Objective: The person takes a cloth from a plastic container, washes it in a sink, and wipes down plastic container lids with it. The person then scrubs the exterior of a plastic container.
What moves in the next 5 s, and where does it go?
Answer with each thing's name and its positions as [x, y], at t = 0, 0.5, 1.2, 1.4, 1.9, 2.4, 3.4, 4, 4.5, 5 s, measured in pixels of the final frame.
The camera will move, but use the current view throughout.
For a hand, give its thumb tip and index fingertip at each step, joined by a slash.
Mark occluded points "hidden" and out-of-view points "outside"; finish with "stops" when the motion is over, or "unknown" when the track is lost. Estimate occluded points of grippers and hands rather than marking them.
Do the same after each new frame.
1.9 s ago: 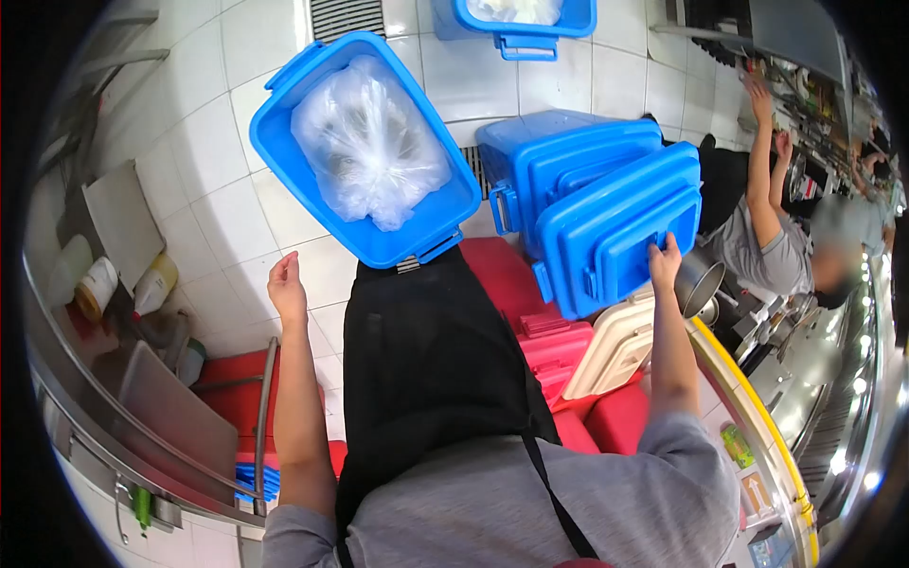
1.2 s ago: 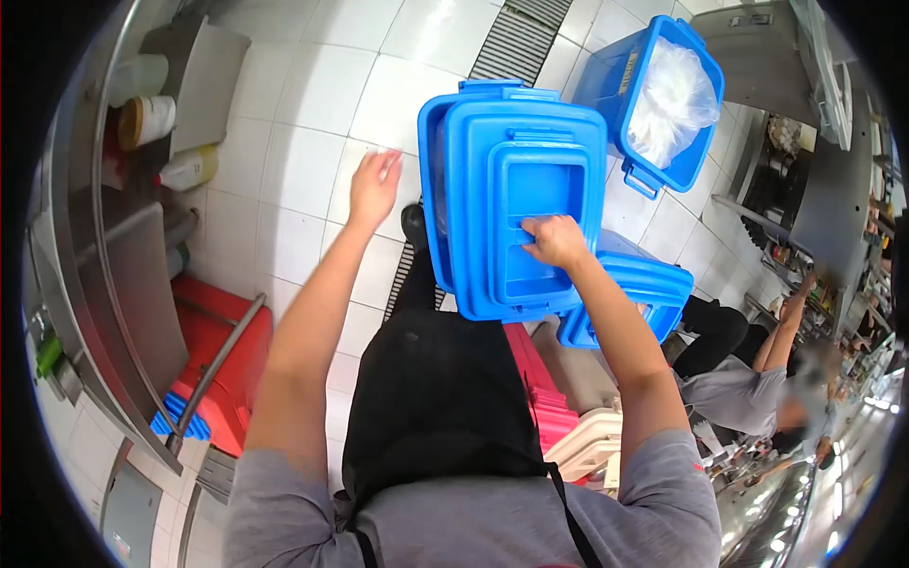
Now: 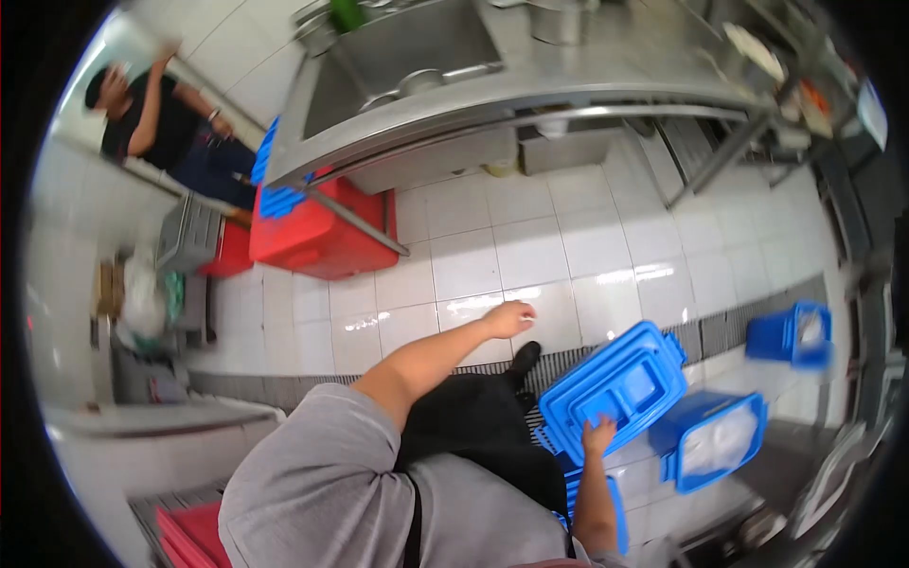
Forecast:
beige cloth: [584, 535] [584, 535] [584, 535] [584, 535] [584, 535] [583, 529] [384, 503] [241, 375] [283, 129] [368, 21]
left hand: [531, 325]/[532, 317] [340, 338]/[341, 345] [468, 332]/[474, 327] [440, 387]/[448, 379] [433, 362]/[433, 359] [442, 397]/[446, 392] [394, 499]/[414, 500] [252, 385]/[259, 376] [278, 98]/[291, 98] [288, 95]/[291, 94]
right hand: [586, 423]/[600, 414] [608, 410]/[611, 404] [442, 512]/[444, 513] [431, 535]/[434, 538] [540, 535]/[547, 539] [588, 528]/[586, 528] [368, 501]/[400, 498] [324, 433]/[352, 432] [299, 131]/[311, 116] [376, 5]/[382, 2]

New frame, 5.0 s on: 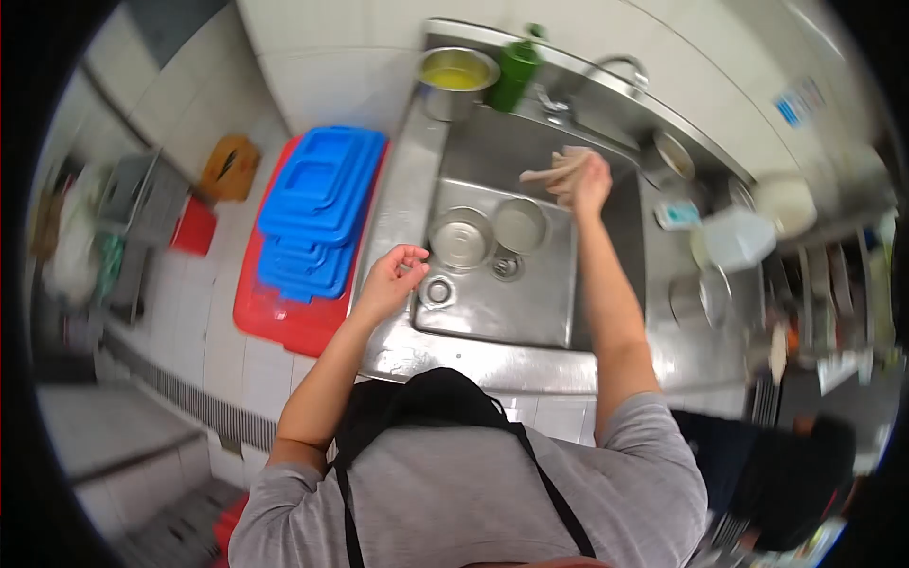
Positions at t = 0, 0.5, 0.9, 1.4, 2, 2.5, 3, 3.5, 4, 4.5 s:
beige cloth: [565, 173] [548, 107] [594, 172] [600, 169] [593, 164] [581, 155] [546, 197] [547, 194] [564, 235] [537, 238]
left hand: [427, 268]/[425, 256] [434, 261]/[430, 253] [601, 143]/[587, 110] [612, 138]/[605, 148] [591, 116]/[593, 123] [567, 142]/[573, 150] [539, 98]/[540, 105] [536, 175]/[552, 190] [547, 210]/[556, 219] [600, 277]/[581, 279]
right hand: [589, 157]/[592, 151] [520, 115]/[514, 103] [592, 128]/[582, 121] [618, 128]/[610, 138] [589, 131]/[587, 126] [592, 150]/[587, 138] [547, 184]/[550, 180] [540, 188]/[542, 190] [565, 226]/[555, 230] [548, 226]/[553, 247]

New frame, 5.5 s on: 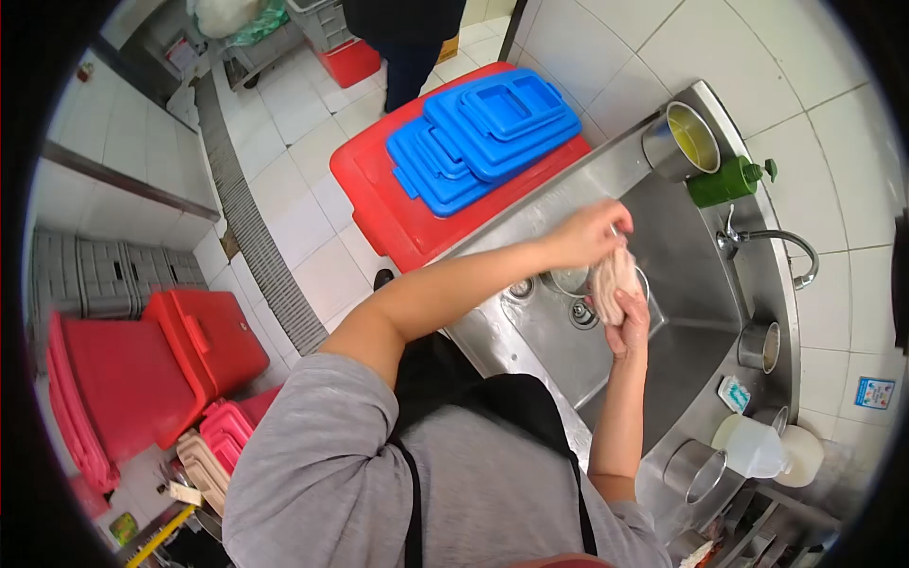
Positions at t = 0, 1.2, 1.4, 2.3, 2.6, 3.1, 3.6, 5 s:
beige cloth: [614, 281] [531, 378] [440, 434] [185, 429] [181, 369] [216, 429] [193, 471] [138, 402]
blue plastic container lid: [501, 122] [498, 51] [444, 41] [228, 329] [214, 337] [180, 349] [160, 392] [196, 413]
left hand: [618, 235]/[618, 224] [458, 14]/[469, 18] outside [187, 335]/[201, 336] [191, 376]/[197, 366] [154, 350]/[157, 338] [123, 341]/[129, 321] [142, 399]/[148, 400]
right hand: [622, 288]/[617, 263] [523, 420]/[547, 413] [425, 489]/[459, 478] [188, 454]/[194, 449] [174, 374]/[189, 382] [213, 416]/[223, 425] [193, 483]/[204, 479] [142, 411]/[141, 439]

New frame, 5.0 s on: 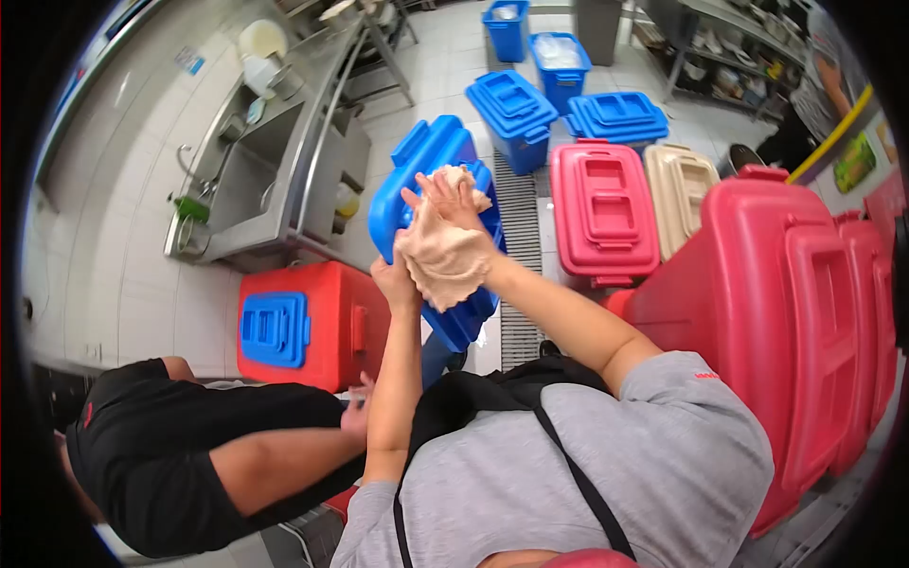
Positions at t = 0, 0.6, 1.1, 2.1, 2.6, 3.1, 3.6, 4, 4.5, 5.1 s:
beige cloth: [445, 247] [432, 252] [410, 253] [422, 181] [359, 265] [411, 147] [320, 249] [395, 172] [283, 224] [299, 277]
blue plastic container lid: [438, 227] [359, 239] [358, 248] [370, 280] [387, 237] [359, 280] [360, 279] [308, 264] stops
left hand: [400, 237]/[411, 238] [299, 277]/[315, 257] [294, 278]/[314, 255] [254, 365]/[293, 309] [329, 284]/[333, 291] [305, 344]/[307, 324] [326, 272]/[332, 271] [268, 287]/[280, 277] [281, 284]/[291, 278] [268, 253]/[288, 241]
right hand: [415, 226]/[408, 186] [421, 235]/[409, 237] [398, 246]/[399, 246] [397, 190]/[393, 179] [336, 277]/[343, 233] [393, 142]/[389, 141] [310, 259]/[315, 228] [386, 162]/[382, 153] [278, 269]/[264, 232] [290, 289]/[285, 266]

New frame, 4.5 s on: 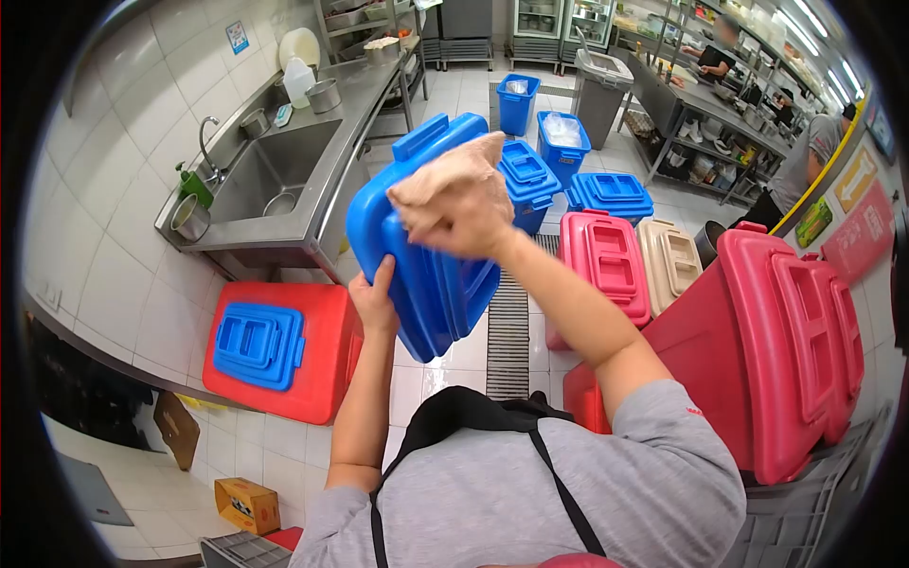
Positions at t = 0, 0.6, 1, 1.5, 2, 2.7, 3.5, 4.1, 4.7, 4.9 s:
beige cloth: [449, 186] [417, 252] [401, 293] [433, 309] [450, 237] [469, 58] [475, 136] [425, 97] hidden hidden
blue plastic container lid: [426, 239] [403, 248] [413, 238] [373, 242] [382, 181] [417, 136] [402, 102] [400, 80] [477, 78] [483, 99]
left hand: [384, 258]/[391, 257] [346, 232]/[362, 229] [374, 232]/[414, 236] [330, 251]/[368, 237] [356, 213]/[392, 204] [366, 158]/[385, 147] [367, 117]/[379, 112] [376, 89]/[385, 90] [451, 73]/[446, 74] [418, 116]/[414, 122]
right hand: [421, 230]/[416, 189] [403, 262]/[399, 239] [390, 344]/[379, 310] [424, 337]/[428, 288] [421, 277]/[408, 260] [450, 61]/[457, 43] [477, 150]/[466, 143] [412, 116]/[409, 99] [483, 83]/[482, 88] [492, 93]/[490, 102]

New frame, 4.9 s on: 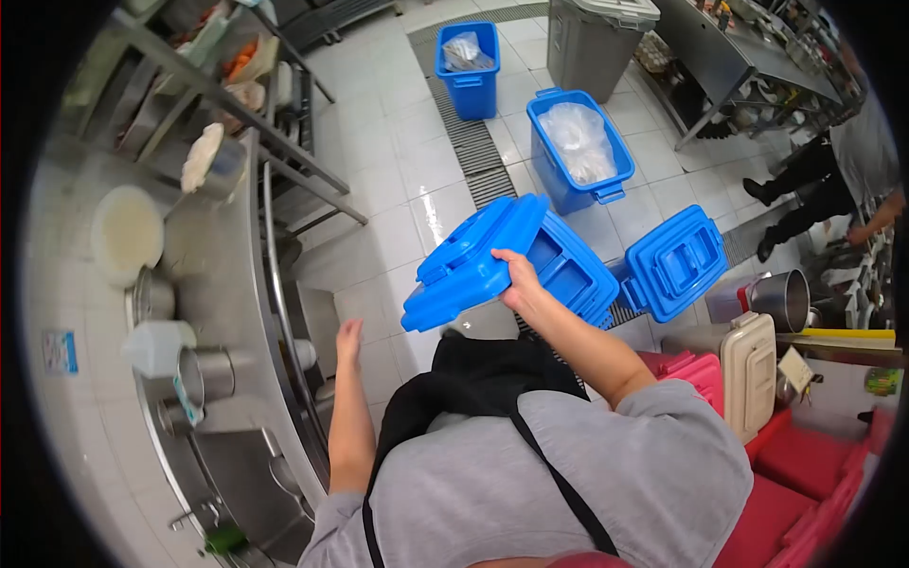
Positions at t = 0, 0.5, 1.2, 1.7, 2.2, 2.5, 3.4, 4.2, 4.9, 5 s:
beige cloth: hidden hidden [484, 112] [560, 70] [502, 118] [565, 76] [607, 200] [573, 216] [565, 192] [551, 192]
blue plastic container lid: [474, 261] [456, 157] [478, 92] [398, 77] [375, 109] [375, 114] [493, 49] [569, 153] stops
left hand: [359, 318]/[357, 319] [365, 172]/[394, 199] [455, 40]/[460, 50] [385, 47]/[384, 53] [373, 80]/[370, 85] [372, 86]/[371, 91] [444, 14]/[430, 20] [560, 82]/[555, 87] [539, 89]/[536, 86] [497, 92]/[498, 98]
right hand: [493, 249]/[489, 248] [461, 135]/[459, 141] [501, 100]/[500, 102] [567, 67]/[570, 69] [512, 110]/[515, 114] [556, 78]/[561, 77] [598, 199]/[600, 200] [591, 222]/[588, 226] [586, 182]/[590, 196] [568, 185]/[572, 198]

